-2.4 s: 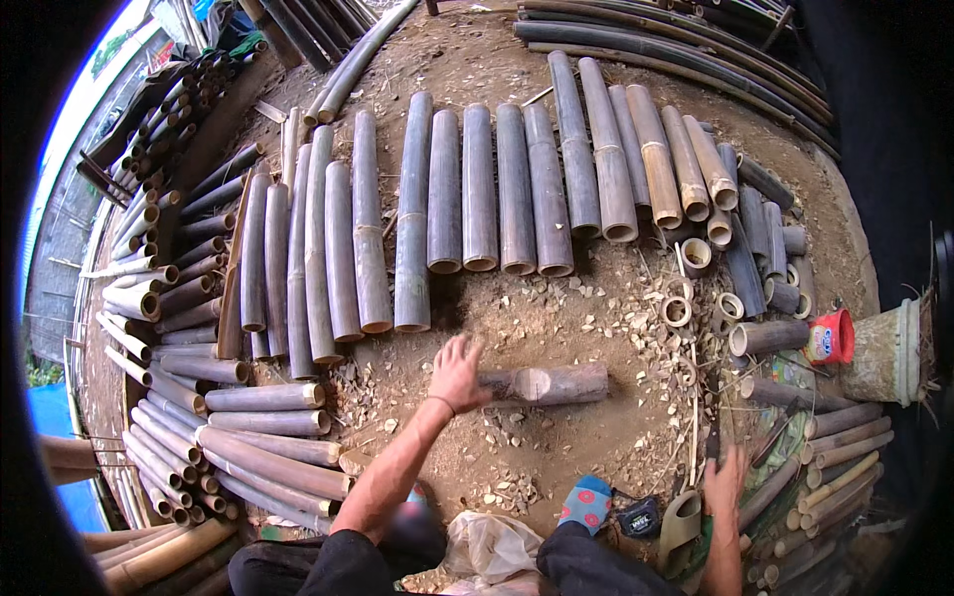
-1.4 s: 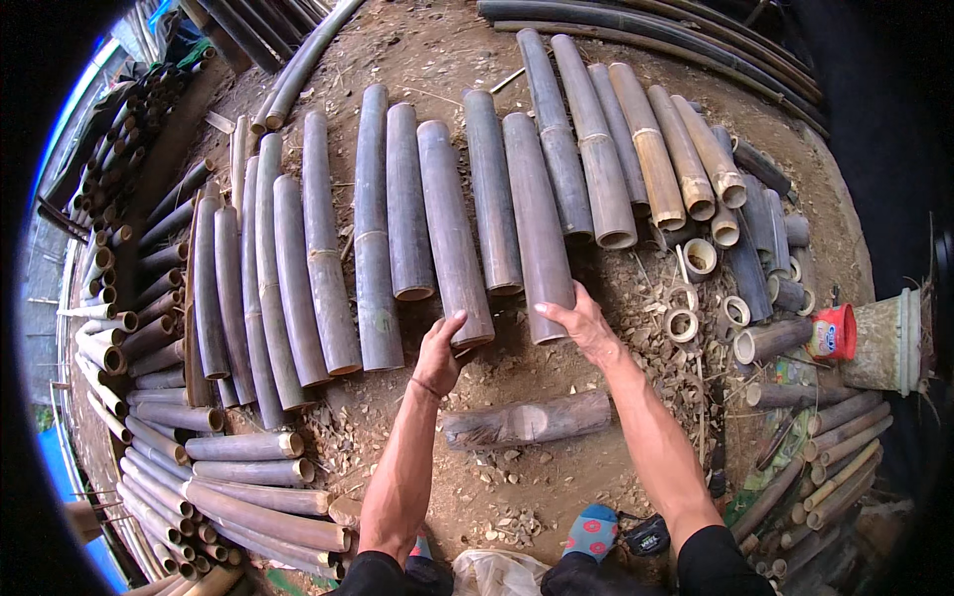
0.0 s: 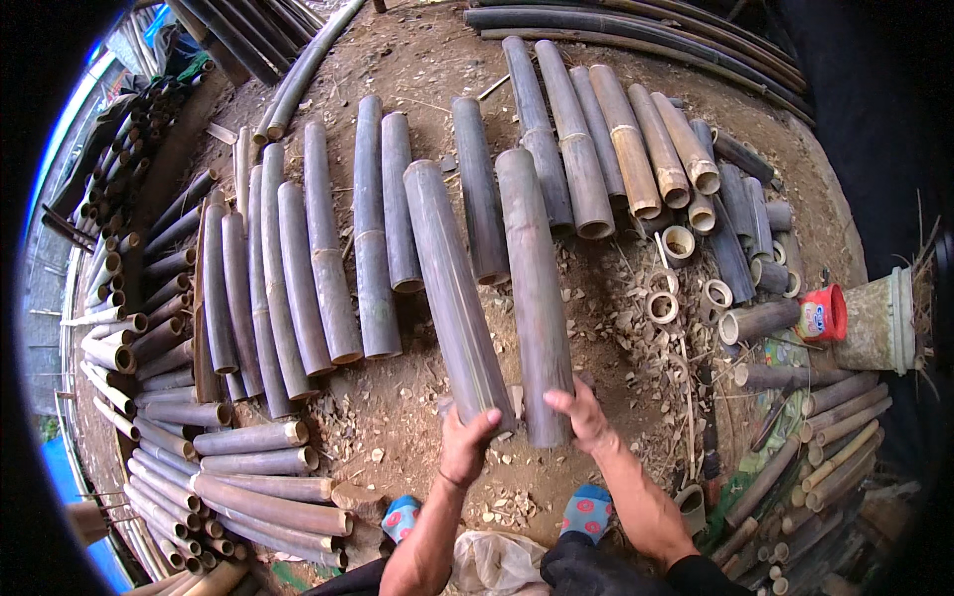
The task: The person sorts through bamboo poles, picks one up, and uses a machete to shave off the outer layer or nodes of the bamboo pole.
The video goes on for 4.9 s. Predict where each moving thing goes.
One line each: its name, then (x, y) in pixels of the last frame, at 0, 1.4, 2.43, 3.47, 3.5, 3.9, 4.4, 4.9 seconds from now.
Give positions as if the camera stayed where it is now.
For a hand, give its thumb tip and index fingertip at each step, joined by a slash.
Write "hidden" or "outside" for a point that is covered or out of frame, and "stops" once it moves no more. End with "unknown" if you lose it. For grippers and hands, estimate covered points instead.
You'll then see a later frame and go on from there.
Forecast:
wide grey-purple bamboo tube: (455, 295) (468, 453) (454, 465) (496, 449) (497, 453) (526, 464) (539, 470) (525, 480)
wide purple-brown bamboo tube with a node: (537, 298) (527, 435) (531, 410) (556, 413) (568, 408) (699, 408) (699, 399) (699, 399)
left hand: (494, 411)/(493, 392) (496, 515)/(500, 491) (404, 466)/(477, 442) (522, 532)/(524, 499) (522, 537)/(523, 502) (547, 561)/(544, 531) (574, 543)/(553, 519) (473, 486)/(562, 486)
right hand: (551, 397)/(536, 378) (564, 491)/(535, 477) (584, 429)/(526, 429) (573, 506)/(582, 466) (579, 507)/(594, 463) (670, 506)/(713, 477) (559, 495)/(538, 485) (575, 450)/(543, 446)

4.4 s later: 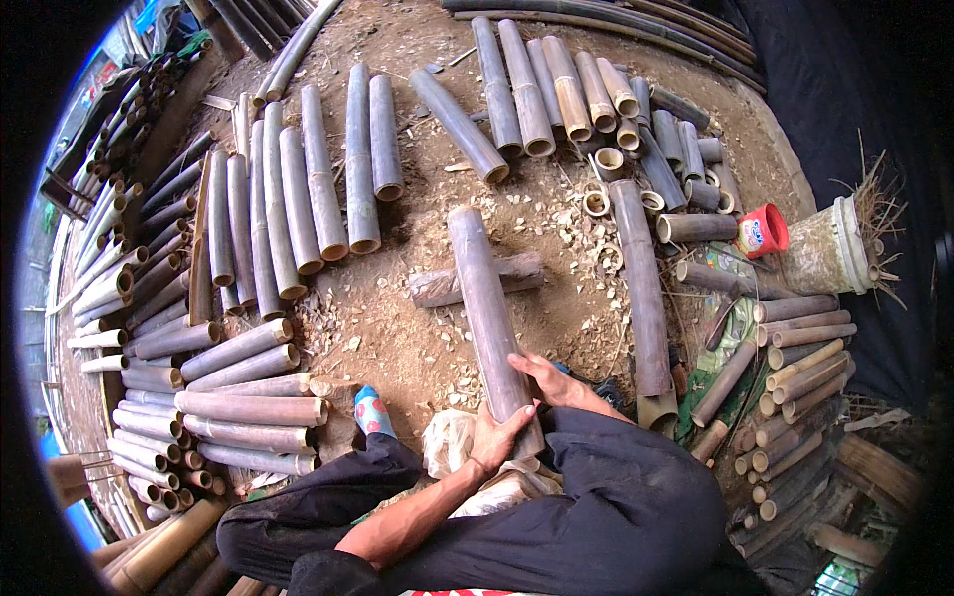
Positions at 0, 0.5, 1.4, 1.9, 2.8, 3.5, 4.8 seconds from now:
wide grey-purple bamboo tube: (492, 328) (471, 280) (473, 311) (486, 349) (476, 310) stops
machete with a wooden handle: (667, 338) (667, 338) (667, 338) (667, 338) (667, 338) (667, 338) (667, 308)
left hand: (532, 407)/(512, 396) (429, 290)/(505, 296) (521, 412)/(490, 386) (524, 461)/(511, 442) (422, 318)/(407, 320) (479, 302)/(482, 305) (460, 290)/(450, 292)
right hand: (513, 356)/(495, 360) (522, 304)/(495, 313) (482, 370)/(507, 323) (577, 441)/(588, 429) (523, 470)/(537, 441) (535, 470)/(540, 449) (694, 364)/(709, 352)

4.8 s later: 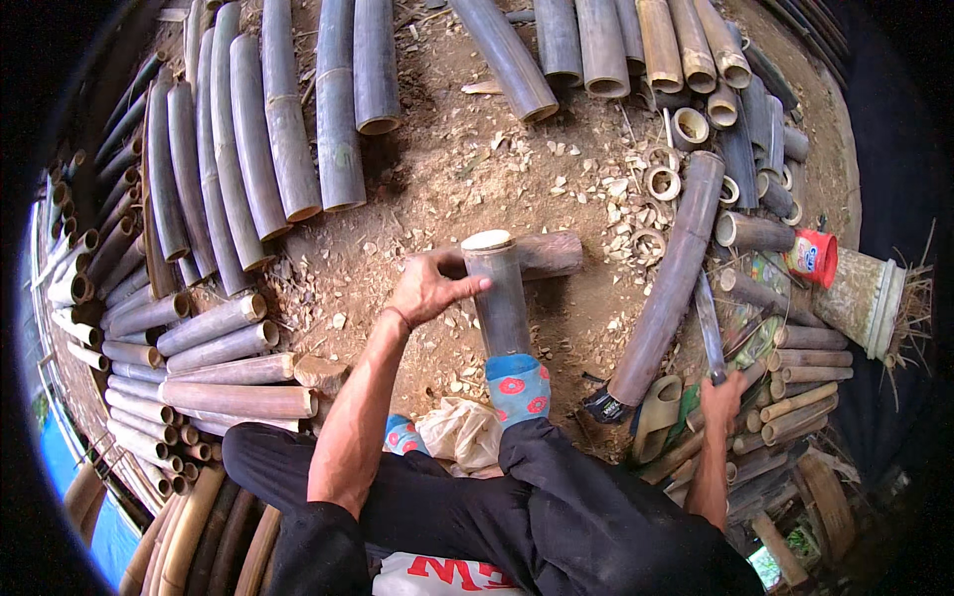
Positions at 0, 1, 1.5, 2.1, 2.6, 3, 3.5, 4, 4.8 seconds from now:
wide grey-purple bamboo tube: (502, 305) (507, 310) (501, 308) (502, 301) (482, 295) (482, 301) (526, 282) (454, 372) (275, 588)
machete with a wooden handle: (711, 331) (600, 273) (623, 264) (835, 318) (830, 287) (788, 295) (610, 190) hidden hidden
rough pale slab of wood: (322, 375) (322, 375) (322, 375) (322, 375) (322, 375) (322, 375) (322, 375) (322, 375) (341, 410)
left hand: (488, 287)/(471, 268) (506, 257)/(471, 257) (487, 246)/(462, 263) (526, 296)/(495, 279) (508, 329)/(489, 306) (515, 329)/(498, 304) (551, 316)/(513, 281) (601, 119)/(589, 97) (332, 437)/(328, 442)
right hand: (711, 379)/(729, 370) (639, 282)/(663, 274) (659, 267)/(688, 265) (831, 349)/(839, 333) (834, 308)/(833, 309) (761, 315)/(785, 316) (616, 257)/(628, 230) (710, 280)/(732, 260) (307, 367)/(269, 342)

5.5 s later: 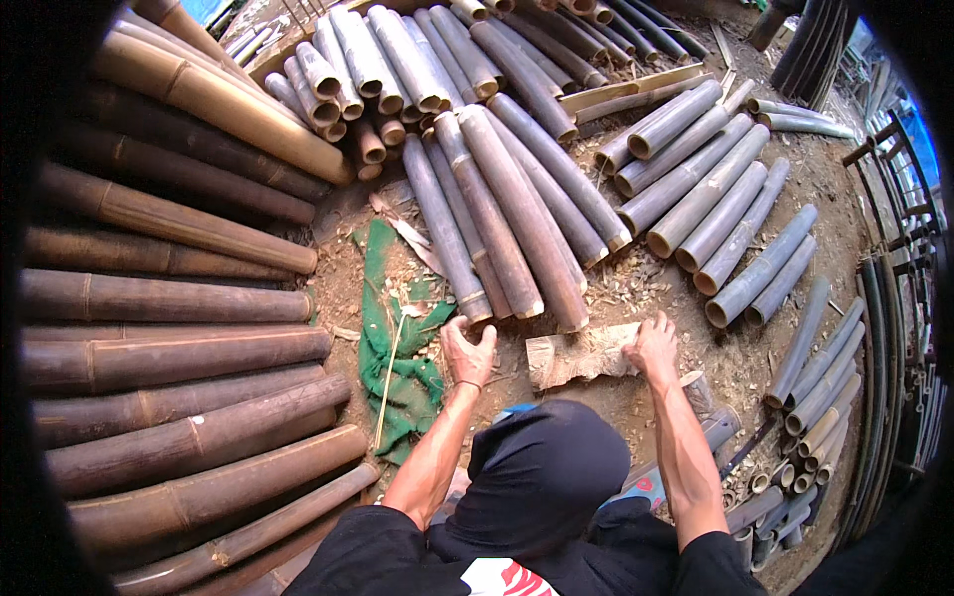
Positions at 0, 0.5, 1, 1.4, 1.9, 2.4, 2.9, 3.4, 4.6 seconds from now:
mottled reddish bamboo tube: (487, 213) (483, 239) (411, 259) (436, 244) stops
smooth pinkish-brown bamboo tube: (525, 216) (549, 240) (565, 239) (575, 260) (417, 302) (387, 336) (390, 333) (364, 315) (363, 309)
dusky purple bamboo tube: (549, 194) (549, 194) (549, 194) (549, 194) (549, 194) (549, 194) (535, 205) (578, 192) (766, 322)
grey-violet bamboo tube with pale ends: (560, 171) (560, 171) (560, 171) (560, 171) (560, 171) (560, 171) (560, 171) (560, 171) (525, 186)
left hand: (493, 327)/(461, 319) (474, 313)/(504, 304) (456, 339)/(416, 328) (527, 315)/(504, 282) (448, 335)/(420, 327) (414, 364)/(377, 367) (419, 363)/(381, 367) (405, 358)/(376, 361) (402, 366)/(370, 373)
right hand: (626, 348)/(644, 318) (589, 322)/(559, 323) (581, 342)/(615, 310) (613, 342)/(589, 341) (565, 314)/(587, 280) (578, 275)/(592, 256) (585, 268)/(572, 267) (551, 318)/(584, 279) (547, 262)/(544, 247)

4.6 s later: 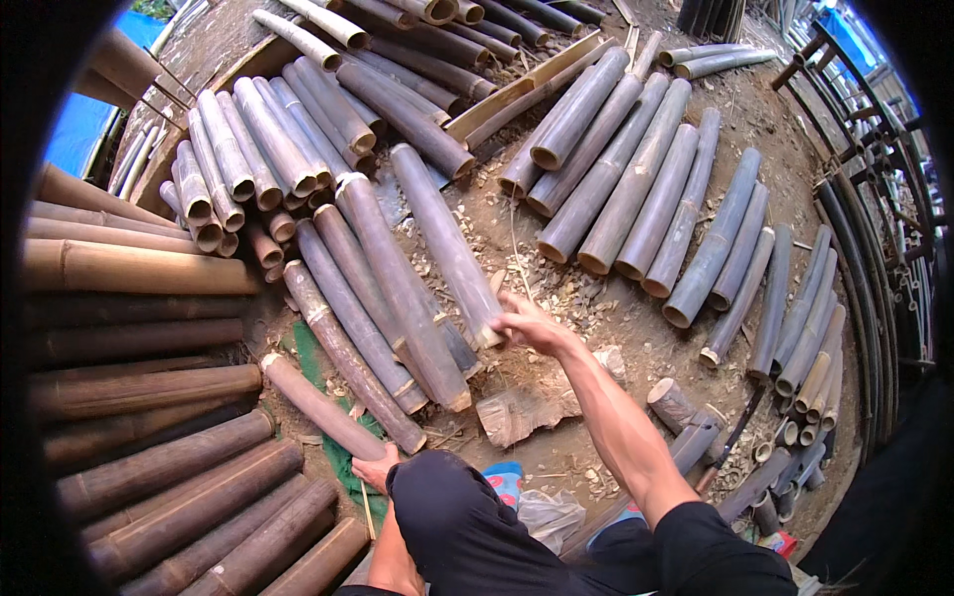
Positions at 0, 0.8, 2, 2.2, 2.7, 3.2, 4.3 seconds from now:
smooth pinkish-brown bamboo tube: (328, 410) (329, 408) (789, 325) stops
grey-violet bamboo tube with pale ends: (446, 246) (756, 264) (763, 329) stops
grey and pink bamboo tube with trimmed ends: (402, 291) (402, 291) (402, 291) (420, 292) (427, 315) (591, 346) (815, 392)
left hand: (385, 444)/(358, 457) (367, 433)/(332, 436) (521, 314)/(481, 299) (474, 336)/(435, 314) (438, 332)/(452, 321) (585, 283)/(576, 287) (367, 335)/(339, 362)
right hand: (491, 323)/(487, 298) (726, 395)/(753, 347) (748, 372)/(775, 371) (760, 370)/(781, 361) (647, 375)/(648, 344) (620, 458)/(646, 409) (774, 440)/(766, 437)

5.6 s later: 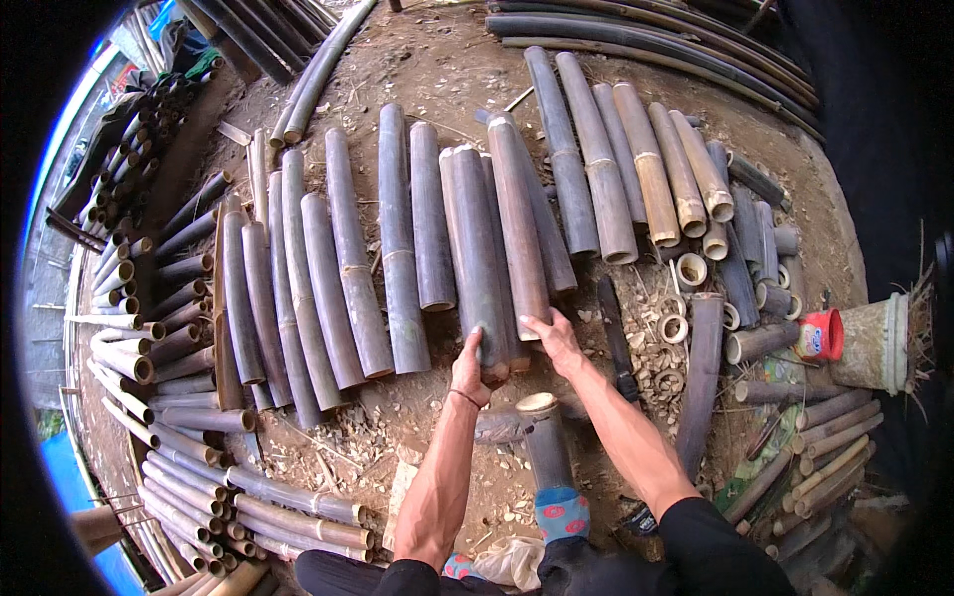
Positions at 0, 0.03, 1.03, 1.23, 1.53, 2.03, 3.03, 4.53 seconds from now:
smooth pinkish-brown bamboo tube: (517, 226) (517, 228) (516, 197) (516, 197) (516, 197) (516, 197) (507, 205) (575, 226)
grey-violet bamboo tube with pale ends: (504, 283) (504, 283) hidden hidden hidden hidden hidden (502, 212)
grey and pink bamboo tube with trimmed ends: (479, 256) (479, 257) (484, 236) (484, 236) (484, 236) (484, 236) (473, 225) (545, 219)
left hand: (473, 326)/(492, 330) (475, 323)/(492, 327) (355, 345)/(369, 338) (354, 339)/(366, 332) (398, 357)/(396, 357) (504, 396)/(492, 387) (502, 313)/(464, 311) (536, 341)/(509, 304)
right hand: (524, 316)/(534, 309) (528, 311)/(536, 305) (520, 288)/(515, 284) (524, 311)/(542, 301) (543, 292)/(576, 272) (628, 381)/(663, 352) (504, 273)/(529, 259) (541, 329)/(547, 294)

